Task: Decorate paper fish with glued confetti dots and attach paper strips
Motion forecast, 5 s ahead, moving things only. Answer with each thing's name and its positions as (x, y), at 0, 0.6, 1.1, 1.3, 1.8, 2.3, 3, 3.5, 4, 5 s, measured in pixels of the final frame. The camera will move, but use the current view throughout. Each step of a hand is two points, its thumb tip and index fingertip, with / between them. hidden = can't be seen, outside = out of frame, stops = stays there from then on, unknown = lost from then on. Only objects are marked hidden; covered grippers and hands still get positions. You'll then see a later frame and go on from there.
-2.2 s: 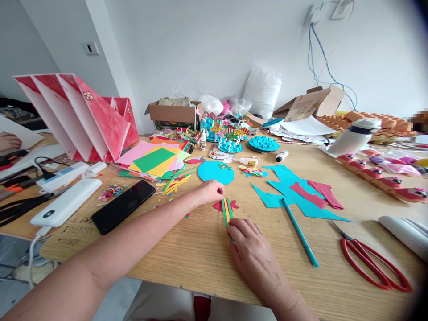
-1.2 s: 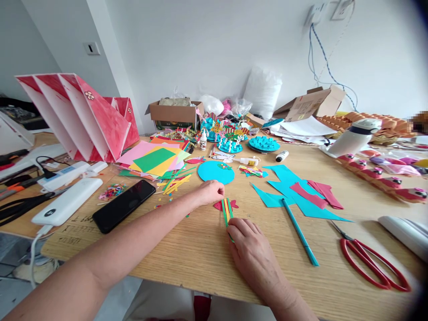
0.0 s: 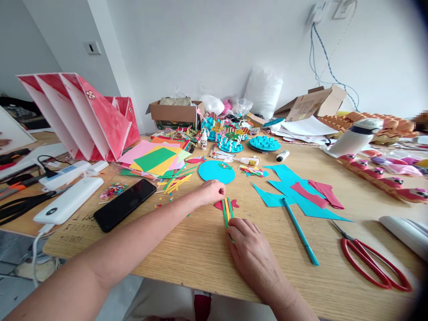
teal tweezers: (300, 231) (300, 231) (300, 231) (300, 231) (300, 231) (296, 208) (274, 205) (253, 189) (238, 188) (233, 179)
green paper strip: (226, 220) (226, 221) (226, 221) (226, 222) (228, 234) stops
left hand: (220, 196)/(222, 198) (221, 196)/(222, 198) (221, 196)/(222, 198) (220, 195)/(223, 197) (222, 186)/(224, 191) (216, 219)/(225, 225) (239, 209)/(240, 206) (217, 222)/(227, 224) (223, 228)/(229, 225) (221, 230)/(229, 225)
right hand: (236, 236)/(228, 241) (235, 236)/(228, 243) (234, 236)/(230, 245) (230, 239)/(229, 246) (297, 225)/(303, 229) (292, 211)/(297, 207) (254, 207)/(250, 203) (241, 197)/(242, 202) (230, 198)/(229, 201) (226, 188)/(226, 192)

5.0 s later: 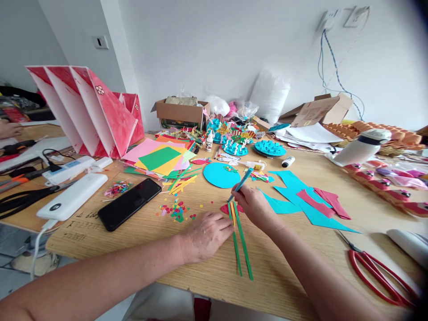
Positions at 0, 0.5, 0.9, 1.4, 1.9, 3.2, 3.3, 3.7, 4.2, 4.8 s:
teal tweezers: (241, 184) (241, 184) (242, 188) (245, 194) (244, 198) (241, 188) (241, 188) (243, 191) (241, 187) (245, 197)
right hand: (234, 192)/(234, 196) (234, 192)/(233, 196) (235, 196)/(235, 201) (236, 203)/(235, 208) (237, 207)/(236, 212) (235, 195)/(233, 198) (235, 196)/(234, 200) (236, 200)/(234, 204) (235, 194)/(234, 198) (237, 206)/(235, 211)

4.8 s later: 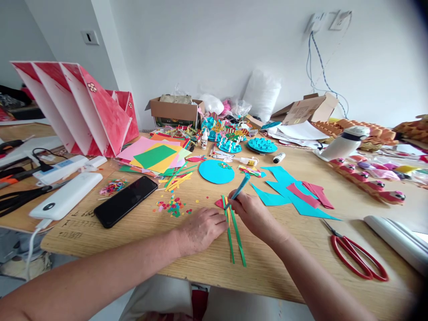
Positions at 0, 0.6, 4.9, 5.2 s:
teal tweezers: (238, 191) (243, 208) (311, 241) (311, 241)
yellow paper strip: hidden hidden (177, 159) (216, 184)
left hand: (224, 230)/(227, 229) (222, 223)/(225, 225) (183, 151)/(183, 149) (221, 171)/(217, 168)
right hand: (231, 200)/(229, 204) (234, 216)/(234, 225) (272, 244)/(264, 238) (235, 211)/(232, 200)

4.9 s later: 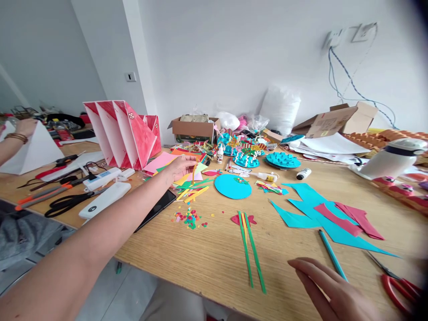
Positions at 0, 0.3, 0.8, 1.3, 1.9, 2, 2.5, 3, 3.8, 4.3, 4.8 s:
yellow paper strip: (194, 173) (230, 198) (243, 209) (242, 223) (243, 232) (244, 232) (240, 230) stops
left hand: (200, 165)/(200, 164) (235, 186)/(231, 183) (241, 198)/(237, 197) (243, 205)/(235, 205) (243, 213)/(235, 213) (241, 213)/(234, 213) (240, 213)/(233, 213) (237, 211)/(236, 213) stops
right hand: (295, 270)/(286, 263) (251, 226)/(247, 215) (252, 226)/(249, 226) (260, 244)/(255, 235) (257, 252)/(251, 250) (257, 252)/(251, 250) (254, 254)/(244, 254) (248, 247)/(244, 256) stops

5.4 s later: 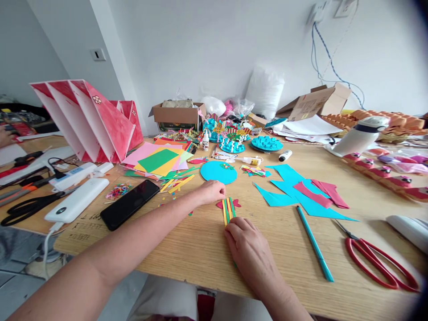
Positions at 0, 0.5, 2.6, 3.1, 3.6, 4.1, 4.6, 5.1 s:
teal tweezers: (314, 243) (314, 243) (314, 243) (309, 239) (304, 236) (263, 187) (238, 188) (234, 182)
left hand: (223, 197)/(223, 199) (223, 197)/(222, 199) (220, 226)/(229, 222) (219, 227)/(229, 224) stops

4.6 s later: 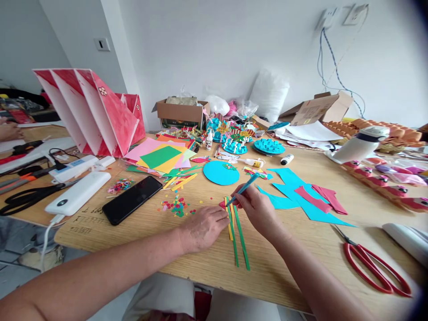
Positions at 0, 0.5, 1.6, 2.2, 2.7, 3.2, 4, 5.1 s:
teal tweezers: (243, 189) (239, 183) (240, 187) (239, 186) (238, 188) (237, 190) (242, 199) (241, 176)
left hand: (224, 227)/(231, 224) (224, 227)/(230, 226) (224, 227)/(230, 226) (224, 226)/(231, 225) (221, 220)/(228, 215) (220, 220)/(227, 215) (220, 221)/(226, 218) (226, 232)/(230, 231)
right hand: (237, 195)/(236, 196) (234, 190)/(234, 192) (234, 193)/(234, 196) (233, 192)/(234, 195) (234, 194)/(234, 197) (233, 196)/(233, 199) (238, 204)/(238, 206) (235, 183)/(235, 185)

